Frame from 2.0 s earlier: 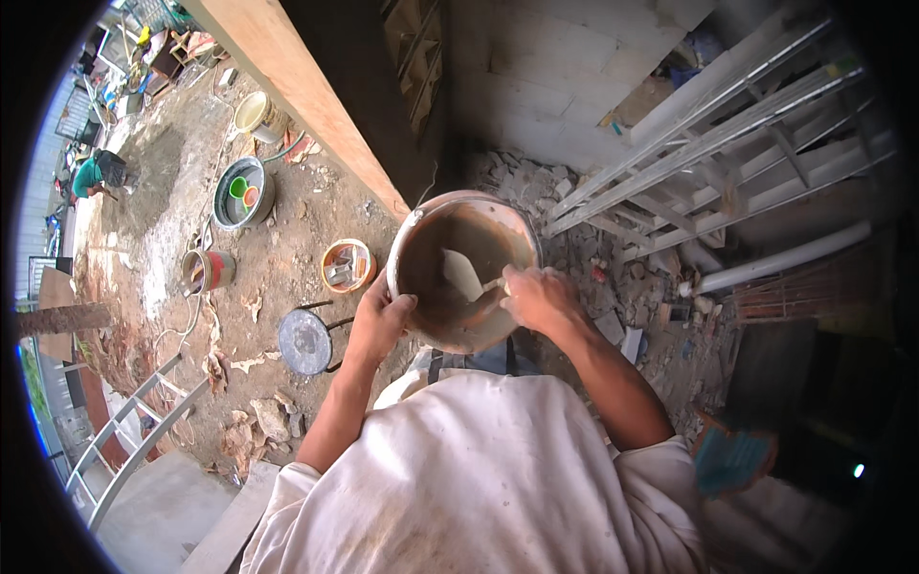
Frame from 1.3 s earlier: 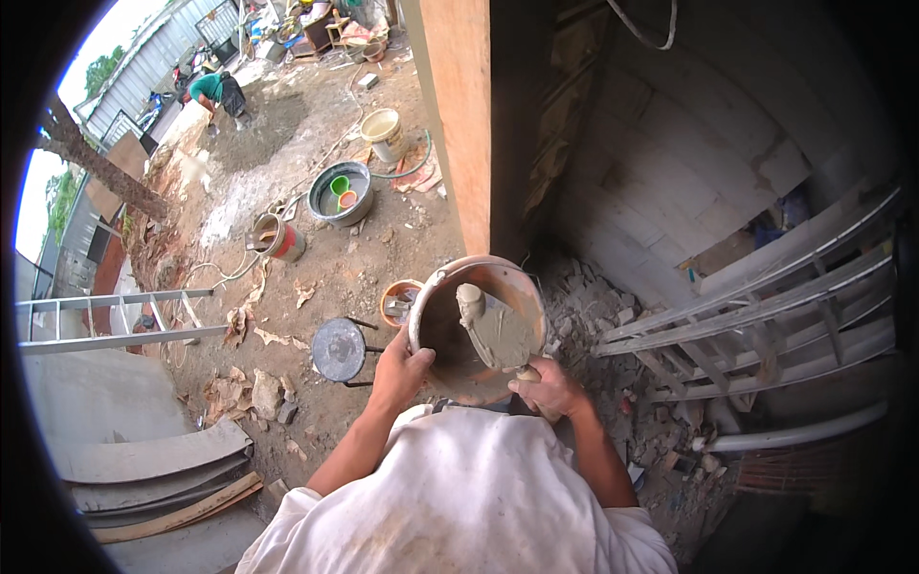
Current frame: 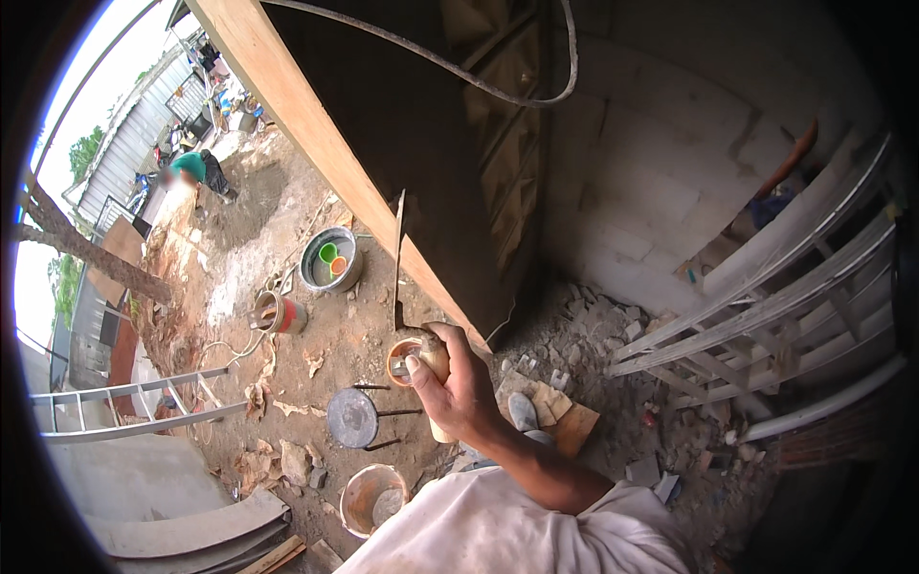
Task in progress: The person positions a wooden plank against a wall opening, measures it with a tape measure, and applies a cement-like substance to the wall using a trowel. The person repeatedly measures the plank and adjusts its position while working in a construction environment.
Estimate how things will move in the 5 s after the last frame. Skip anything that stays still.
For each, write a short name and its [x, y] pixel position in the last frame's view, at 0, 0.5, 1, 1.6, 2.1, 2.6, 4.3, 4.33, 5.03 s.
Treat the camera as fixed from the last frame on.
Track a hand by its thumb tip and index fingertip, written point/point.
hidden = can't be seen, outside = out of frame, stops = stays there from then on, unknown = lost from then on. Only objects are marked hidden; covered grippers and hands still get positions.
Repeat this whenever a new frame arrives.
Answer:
mortar-stained orange bucket: [375, 501] [391, 459] [391, 453] [383, 466] [404, 426] [400, 411] [368, 478] [368, 475] [374, 460]
wooden-handled trowel: [404, 313] [371, 295] [423, 287] [371, 276] [431, 428] [415, 438] [433, 342] [434, 338] [442, 329]
left hand: [385, 517]/[384, 519] [389, 492]/[388, 494] [384, 488]/[383, 491] [377, 494]/[380, 495] [372, 452]/[358, 435] [345, 420]/[347, 402] [353, 499]/[352, 490] [354, 497]/[352, 489] [355, 486]/[353, 484]
right hand: [411, 362]/[425, 325] [375, 352]/[391, 309] [427, 330]/[439, 302] [361, 329]/[378, 288] [466, 412]/[461, 402] [439, 426]/[441, 417] [433, 378]/[453, 358] [433, 372]/[454, 354] [439, 351]/[452, 349]

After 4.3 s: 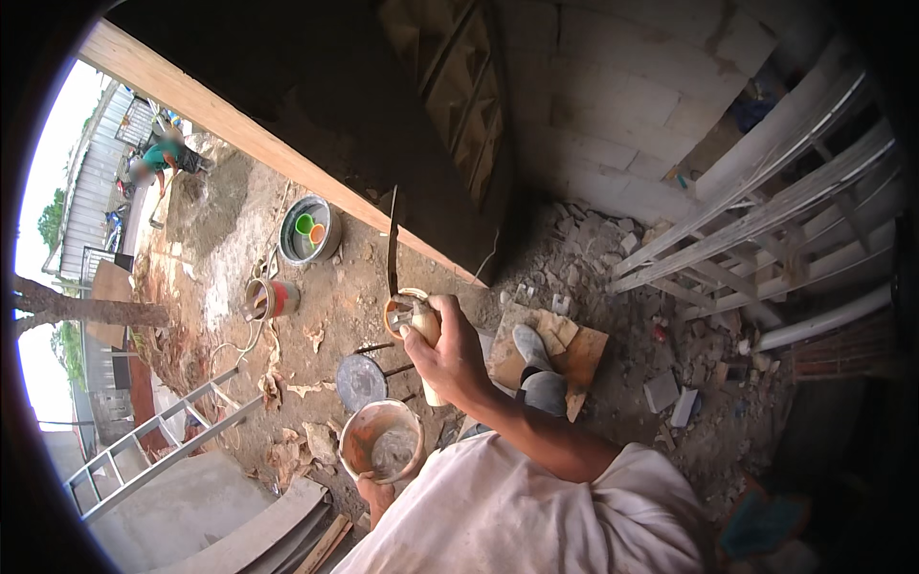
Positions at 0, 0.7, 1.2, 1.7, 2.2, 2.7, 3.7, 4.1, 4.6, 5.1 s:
mortar-stained orange bucket: [382, 443] [384, 426] [383, 432] [392, 415] [382, 380] [375, 351] [375, 371] [378, 405] [366, 375] [366, 347]
wooden-handled trowel: [398, 291] [408, 278] [365, 268] [361, 258] [394, 364] [403, 377] [325, 190] [292, 190] [340, 341] [405, 369]
left hand: [372, 470]/[369, 461] [371, 458]/[368, 456] [369, 462]/[366, 452] [376, 450]/[367, 434] [358, 411]/[346, 393] [321, 372]/[321, 349] [332, 403]/[332, 385] [343, 435]/[341, 419] [325, 406]/[323, 388] [316, 367]/[310, 340]
right hand: [404, 330]/[424, 304] [409, 304]/[425, 297] [361, 307]/[387, 283] [351, 320]/[377, 291] [444, 369]/[431, 341] [419, 359]/[419, 348] [359, 241]/[366, 197] [321, 264]/[334, 213] [406, 339]/[384, 307] [418, 346]/[423, 335]

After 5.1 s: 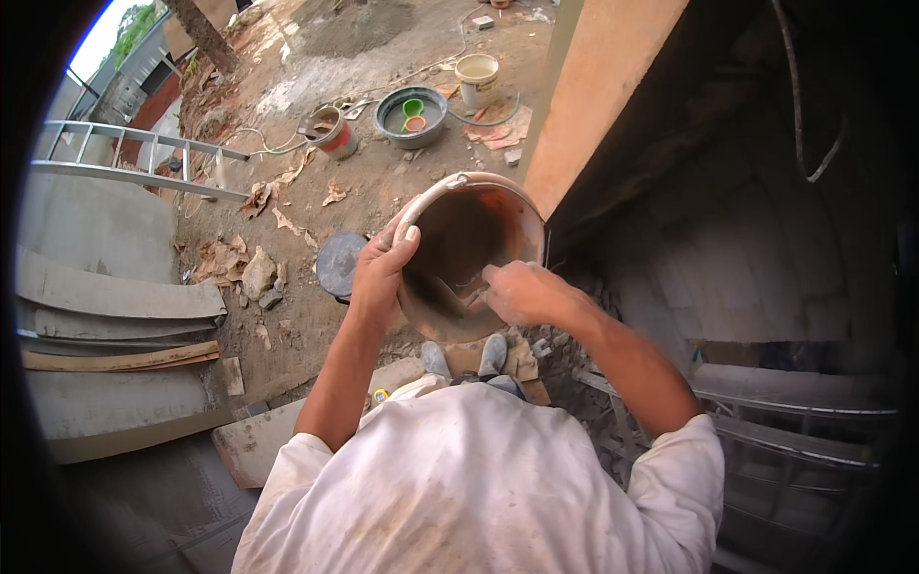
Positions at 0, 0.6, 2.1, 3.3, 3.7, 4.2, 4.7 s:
mortar-stained orange bucket: [468, 257] [448, 246] [405, 275] [379, 292] [392, 287] [376, 284] [384, 290]
wooden-handled trowel: [462, 297] [577, 244] [631, 67] [552, 201] [574, 188] [536, 216] [582, 129]
left hand: [416, 232]/[422, 205] [370, 238]/[390, 216] [348, 270]/[361, 256] [323, 282]/[340, 271] [337, 280]/[351, 268] stops
right hand: [492, 291]/[499, 286] [585, 296]/[561, 281] [598, 131]/[642, 110] [539, 219]/[550, 217] [544, 209]/[565, 201] [517, 244]/[532, 233] [564, 167]/[569, 148]

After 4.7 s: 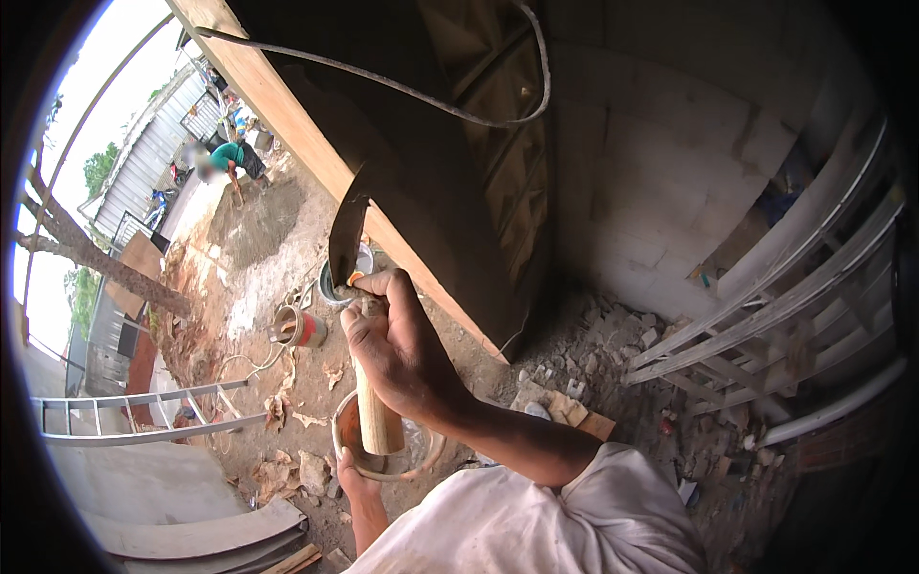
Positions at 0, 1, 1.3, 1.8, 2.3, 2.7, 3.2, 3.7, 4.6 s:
mortar-stained orange bucket: [391, 435] [397, 425] [395, 408] [388, 410] [392, 398] [395, 383] [388, 423] stops
wooden-handled trowel: [352, 280] [437, 314] [448, 386] [403, 420] [411, 413] [441, 231] [351, 162] [386, 179] [349, 185]
left hand: [344, 447]/[351, 430] [351, 441]/[356, 426] [352, 427]/[352, 411] [333, 425]/[338, 406] [334, 409]/[337, 390] [332, 401]/[342, 382] [342, 436]/[342, 420] [338, 436]/[339, 419] [335, 438]/[339, 422]
right hand: [352, 318]/[359, 295] [440, 347]/[448, 325] [484, 401]/[486, 369] [431, 401]/[430, 396] [443, 420]/[454, 425] [468, 311]/[457, 282] [372, 248]/[389, 193] [388, 259]/[406, 210] [362, 256]/[382, 225]

